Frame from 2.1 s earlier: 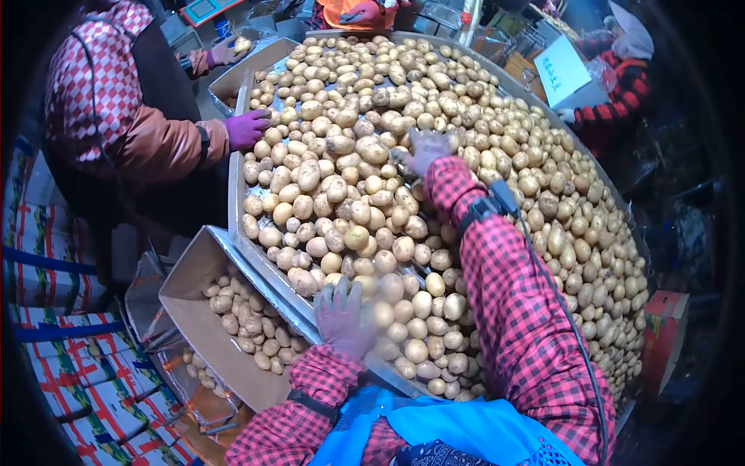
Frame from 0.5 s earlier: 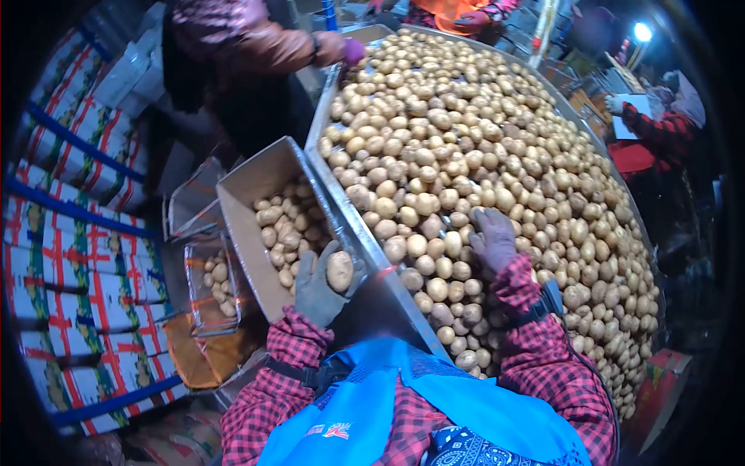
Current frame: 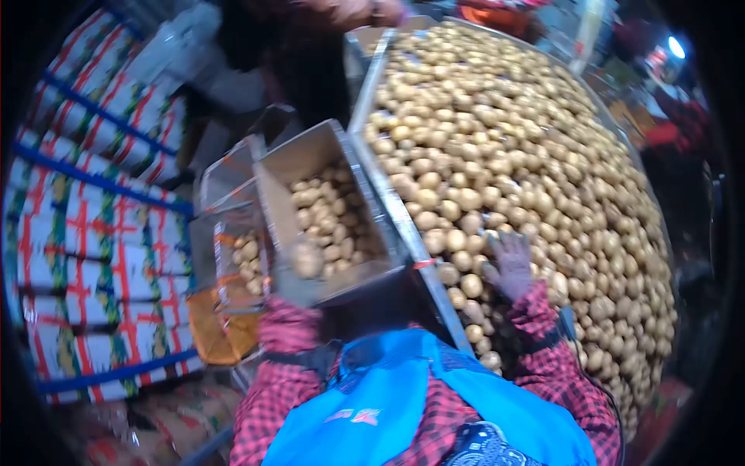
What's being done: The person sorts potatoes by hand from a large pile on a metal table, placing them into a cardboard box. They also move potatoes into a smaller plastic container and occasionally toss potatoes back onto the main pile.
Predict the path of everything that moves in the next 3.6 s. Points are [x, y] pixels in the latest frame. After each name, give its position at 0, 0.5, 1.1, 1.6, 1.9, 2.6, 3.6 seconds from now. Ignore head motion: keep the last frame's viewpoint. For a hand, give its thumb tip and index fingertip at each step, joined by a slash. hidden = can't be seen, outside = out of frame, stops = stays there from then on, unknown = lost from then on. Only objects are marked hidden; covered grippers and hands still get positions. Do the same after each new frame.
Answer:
left hand: [299, 246]/[306, 240] [320, 235]/[330, 221] [432, 227]/[443, 239] [428, 230]/[441, 238] [425, 230]/[435, 236] [435, 229]/[438, 216] [425, 224]/[427, 220]
right hand: [483, 266]/[490, 235] [525, 202]/[545, 182] [449, 210]/[445, 192] [443, 201]/[444, 196] [432, 192]/[436, 189] [536, 202]/[557, 184] [526, 225]/[526, 206]

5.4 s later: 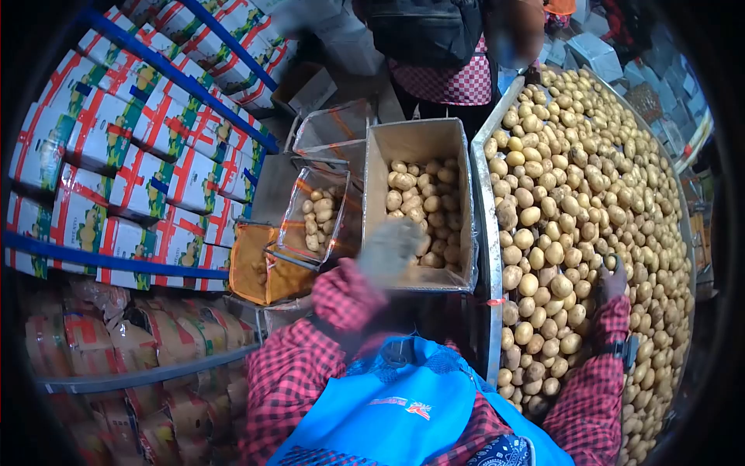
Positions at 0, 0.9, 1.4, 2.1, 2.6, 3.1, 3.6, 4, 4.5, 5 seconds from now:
bunch of small potatoes: hidden [491, 292] [381, 250] hidden hidden hidden hidden hidden hidden hidden
left hand: [399, 233]/[412, 229] [497, 286]/[510, 268] [365, 217]/[387, 223] [501, 256]/[516, 266] [510, 265]/[517, 280] [510, 263]/[515, 280] [507, 263]/[515, 279] [506, 262]/[516, 279] [513, 263]/[519, 278] [513, 281]/[525, 276]
right hand: [601, 264]/[609, 254] [533, 327]/[546, 303] [527, 325]/[540, 303] [570, 320]/[584, 298] [604, 254]/[623, 250] [634, 299]/[656, 296] [550, 305]/[565, 276] [567, 260]/[571, 238] [598, 275]/[608, 256] [531, 323]/[548, 291]

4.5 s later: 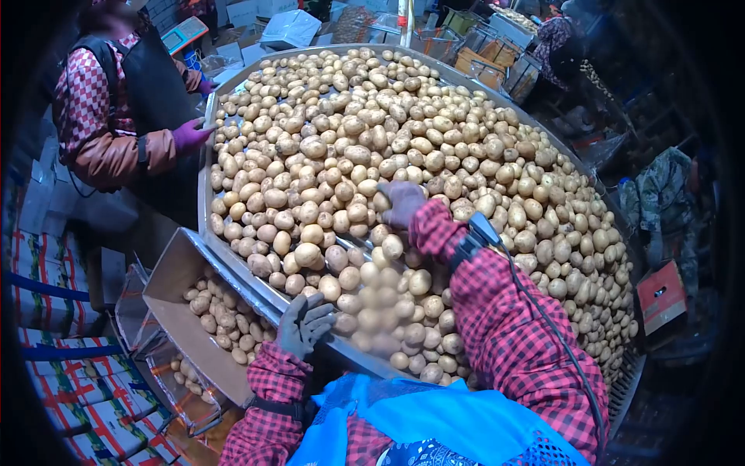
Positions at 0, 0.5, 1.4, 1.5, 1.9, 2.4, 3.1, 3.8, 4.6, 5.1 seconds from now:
round tan potato: hidden [314, 328] [359, 347] [357, 350] hidden hidden hidden hidden hidden hidden
left hand: [296, 298]/[318, 296] [299, 318]/[312, 297] [345, 350]/[337, 319] [361, 356]/[337, 324] [238, 372]/[223, 354] [350, 342]/[373, 330] [325, 342]/[333, 326] [324, 366]/[322, 336] [278, 354]/[291, 340] [271, 366]/[277, 352]
right hand: [379, 218]/[374, 193] [347, 329]/[338, 289] [375, 331]/[354, 343] [370, 341]/[355, 355] [416, 327]/[407, 303] [391, 330]/[379, 302] [314, 316]/[298, 288] [316, 385]/[296, 347] [311, 286]/[298, 265] [332, 351]/[319, 327]

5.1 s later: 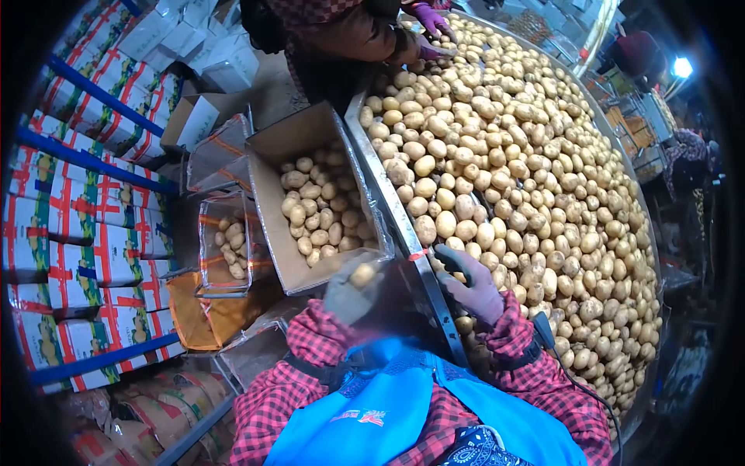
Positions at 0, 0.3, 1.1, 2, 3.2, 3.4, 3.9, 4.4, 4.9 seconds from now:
small yellow potato: [363, 275] [310, 284] hidden hidden hidden hidden hidden hidden hidden
left hand: [356, 266]/[368, 257] [279, 274]/[298, 266] [186, 309]/[179, 298] [439, 241]/[445, 240] [440, 274]/[457, 259] [458, 279]/[465, 260] [446, 264]/[467, 256] [467, 289]/[466, 261] [432, 259]/[452, 260]
right hand: [440, 279]/[439, 251] [430, 296]/[427, 272] [446, 301]/[443, 273] [570, 226]/[581, 214] [558, 269]/[562, 248] [560, 250]/[570, 227] [512, 310]/[523, 282] [508, 312]/[515, 282] [506, 302]/[512, 274]

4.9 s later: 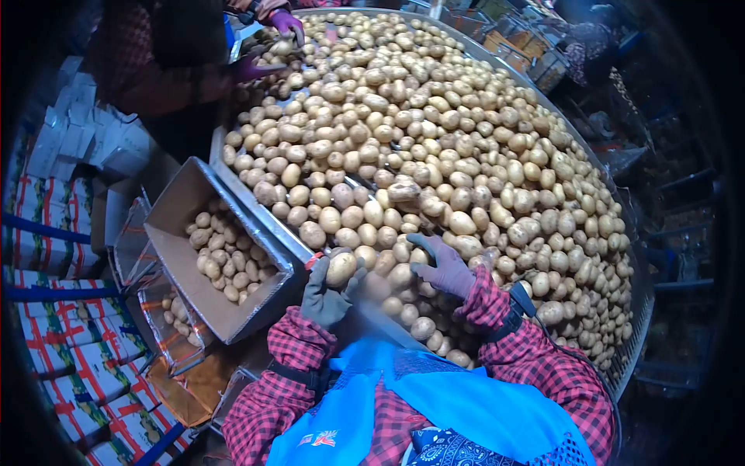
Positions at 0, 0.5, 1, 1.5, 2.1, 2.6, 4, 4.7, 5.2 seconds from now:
large oval yellow potato: [341, 270] [346, 287] [347, 276] hidden hidden hidden hidden hidden hidden
oval tan potato: hidden hidden hidden hidden hidden hidden [362, 235] [325, 251] [280, 275]
pale speckled potato: hidden hidden hidden hidden hidden hidden hidden [404, 125] [311, 247]
left hand: [320, 261]/[343, 252] [359, 298]/[332, 258] [353, 302]/[309, 259] [272, 257]/[247, 238] [344, 251]/[339, 227] [344, 252]/[337, 226] [347, 220]/[370, 215] [341, 269]/[303, 219] [262, 264]/[290, 261]
right hand: [416, 269]/[411, 239] [361, 271]/[349, 264] [362, 279]/[342, 264] [382, 260]/[382, 232] [333, 136]/[336, 104] [451, 102]/[470, 91] [398, 175]/[387, 147] [396, 137]/[396, 115] [330, 211]/[297, 230]

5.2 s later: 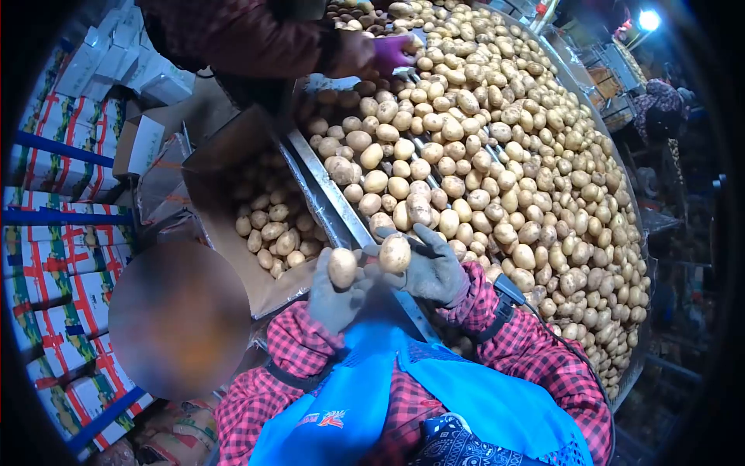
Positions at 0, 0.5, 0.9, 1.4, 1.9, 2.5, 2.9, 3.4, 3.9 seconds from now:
pale speckled potato: [395, 254] [412, 223] hidden hidden hidden hidden hidden hidden hidden
bunch of small potatoes: hidden hidden hidden hidden hidden hidden [395, 280] [366, 284] [391, 288]
left hand: [325, 252]/[356, 255] [269, 250]/[275, 231] [346, 240]/[364, 227] [368, 246]/[385, 234] [384, 241]/[400, 235] [377, 252]/[396, 239] [394, 266]/[411, 256] [364, 263]/[378, 251] [397, 273]/[406, 258]
right hand: [424, 221]/[383, 230] [407, 238]/[404, 204] [469, 208]/[476, 172] [496, 144]/[500, 135] [501, 154]/[495, 135] [499, 156]/[501, 140] [414, 259]/[410, 218] [497, 202]/[503, 185] [499, 210]/[507, 187]

